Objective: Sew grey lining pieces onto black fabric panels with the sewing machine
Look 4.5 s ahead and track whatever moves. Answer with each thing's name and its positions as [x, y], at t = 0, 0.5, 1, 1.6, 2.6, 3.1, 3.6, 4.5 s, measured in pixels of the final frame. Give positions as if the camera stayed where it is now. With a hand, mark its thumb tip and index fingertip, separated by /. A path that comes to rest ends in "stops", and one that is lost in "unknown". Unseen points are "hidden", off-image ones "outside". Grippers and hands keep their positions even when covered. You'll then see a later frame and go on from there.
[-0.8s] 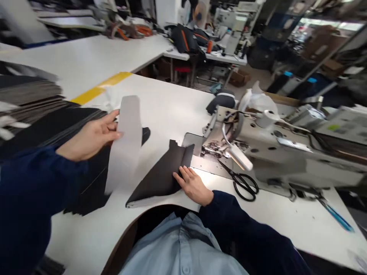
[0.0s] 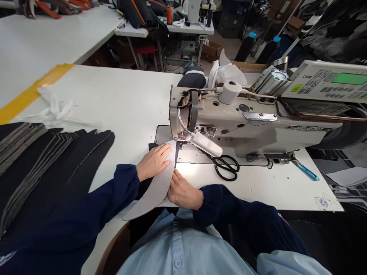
wide black fabric panel: [147, 182] [149, 184] [150, 183] [152, 172] [158, 142] [159, 141] [158, 132] [152, 132]
long grey lining strip: [159, 186] [162, 186] [163, 187] [170, 181] [174, 153] [173, 147] [173, 141] [159, 119]
left hand: [169, 160]/[171, 152] [172, 161]/[176, 152] [174, 160]/[180, 152] [159, 195]/[172, 188] [170, 158]/[176, 154] [162, 163]/[175, 161] [169, 154]/[175, 153] [176, 151]/[176, 152]
right hand: [166, 187]/[163, 181] [168, 190]/[167, 186] [172, 190]/[170, 187] [170, 210]/[169, 210] [176, 171]/[175, 174] [169, 178]/[168, 179] [170, 170]/[168, 170] [170, 168]/[168, 165]

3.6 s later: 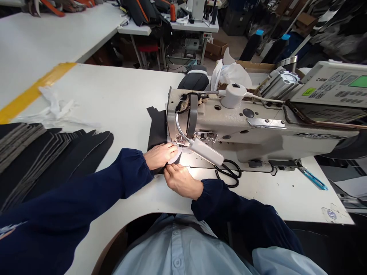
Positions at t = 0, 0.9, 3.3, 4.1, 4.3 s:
long grey lining strip: [173, 144] [159, 120] hidden hidden hidden
narrow black fabric strip: [81, 167] [81, 167] [32, 221] [90, 213] [114, 224]
left hand: [169, 157]/[175, 156] [176, 154]/[176, 155] unknown
right hand: [169, 173]/[167, 173] [169, 172]/[167, 168] [76, 169]/[70, 170] [130, 183]/[124, 172] [145, 201]/[137, 183]

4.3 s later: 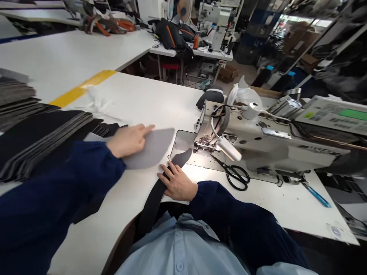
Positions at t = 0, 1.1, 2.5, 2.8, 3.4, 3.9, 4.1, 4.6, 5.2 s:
narrow black fabric strip: [159, 187] [169, 185] [180, 183] [185, 183] [188, 185] [192, 171] [192, 168] [196, 163] [198, 166]
wide grey lining piece: [143, 149] [170, 152] [173, 152] [172, 153] [171, 150] [181, 145] [181, 143] [184, 146] [184, 142]
left hand: [138, 137]/[149, 125] [180, 161]/[187, 159] [184, 161]/[191, 157] [175, 163]/[188, 158] [186, 159]/[189, 152] [178, 153]/[185, 153] [176, 156]/[181, 156] [180, 166]/[185, 165] [184, 167]/[193, 166]
right hand: [162, 191]/[157, 173] [170, 179]/[171, 168] [178, 180]/[176, 170] [181, 181]/[181, 172] [187, 186]/[184, 172] [185, 189]/[186, 172] [185, 191]/[187, 172] [189, 185]/[185, 177] [185, 187]/[181, 180]

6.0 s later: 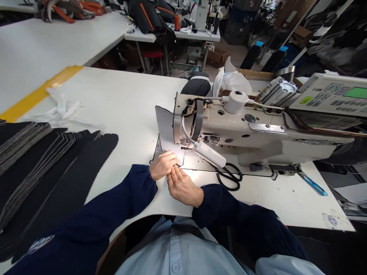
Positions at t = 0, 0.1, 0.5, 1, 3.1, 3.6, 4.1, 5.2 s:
wide grey lining piece: [167, 134] [167, 132] [167, 122] [167, 117] hidden hidden hidden hidden
wide black fabric panel: hidden hidden hidden hidden [123, 196] [144, 191] [144, 189] [152, 172]
long grey lining strip: hidden hidden hidden hidden hidden [154, 198] [156, 195] [169, 185]
left hand: [175, 161]/[178, 164] [176, 159]/[178, 162] [176, 150]/[179, 151] [178, 146]/[179, 149] unknown
right hand: [171, 181]/[166, 172] [171, 178]/[167, 169] [171, 168]/[168, 159] [168, 167]/[169, 155] [159, 192]/[154, 183] [164, 193]/[161, 186] [167, 191]/[163, 185] [166, 219]/[165, 218]

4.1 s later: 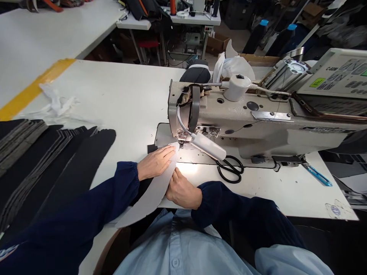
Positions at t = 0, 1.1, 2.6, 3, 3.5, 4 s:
wide black fabric panel: [144, 184] [152, 167] [159, 137] [159, 129] [156, 129] [152, 123]
long grey lining strip: [156, 189] [169, 179] [175, 146] [173, 137] [164, 115] [159, 107]
left hand: [170, 160]/[176, 152] [158, 192]/[171, 185] unknown
right hand: [167, 185]/[163, 179] [166, 212]/[166, 211] [172, 172]/[170, 172] [173, 166]/[172, 166] [168, 171]/[168, 168] [172, 163]/[168, 159]

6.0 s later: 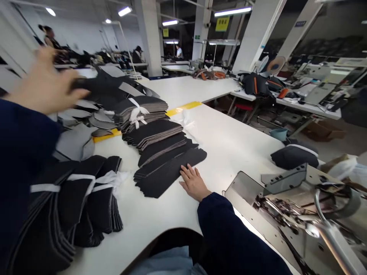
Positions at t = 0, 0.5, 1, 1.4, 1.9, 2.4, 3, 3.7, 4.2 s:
narrow black fabric strip: [172, 172] [182, 226] [215, 213] [221, 218] [224, 219] [226, 221] [231, 224] [260, 245] [260, 239]
wide grey lining piece: hidden hidden [202, 161] [218, 182] [226, 184] [228, 185] [229, 187] [233, 189] [233, 183]
right hand: [181, 179]/[180, 171] [192, 229]/[193, 208] [214, 212]/[211, 199] [218, 212]/[218, 198] [219, 211]/[217, 202] [220, 212]/[217, 203] [221, 214]/[218, 202] [233, 233]/[234, 218] [236, 236]/[238, 215]

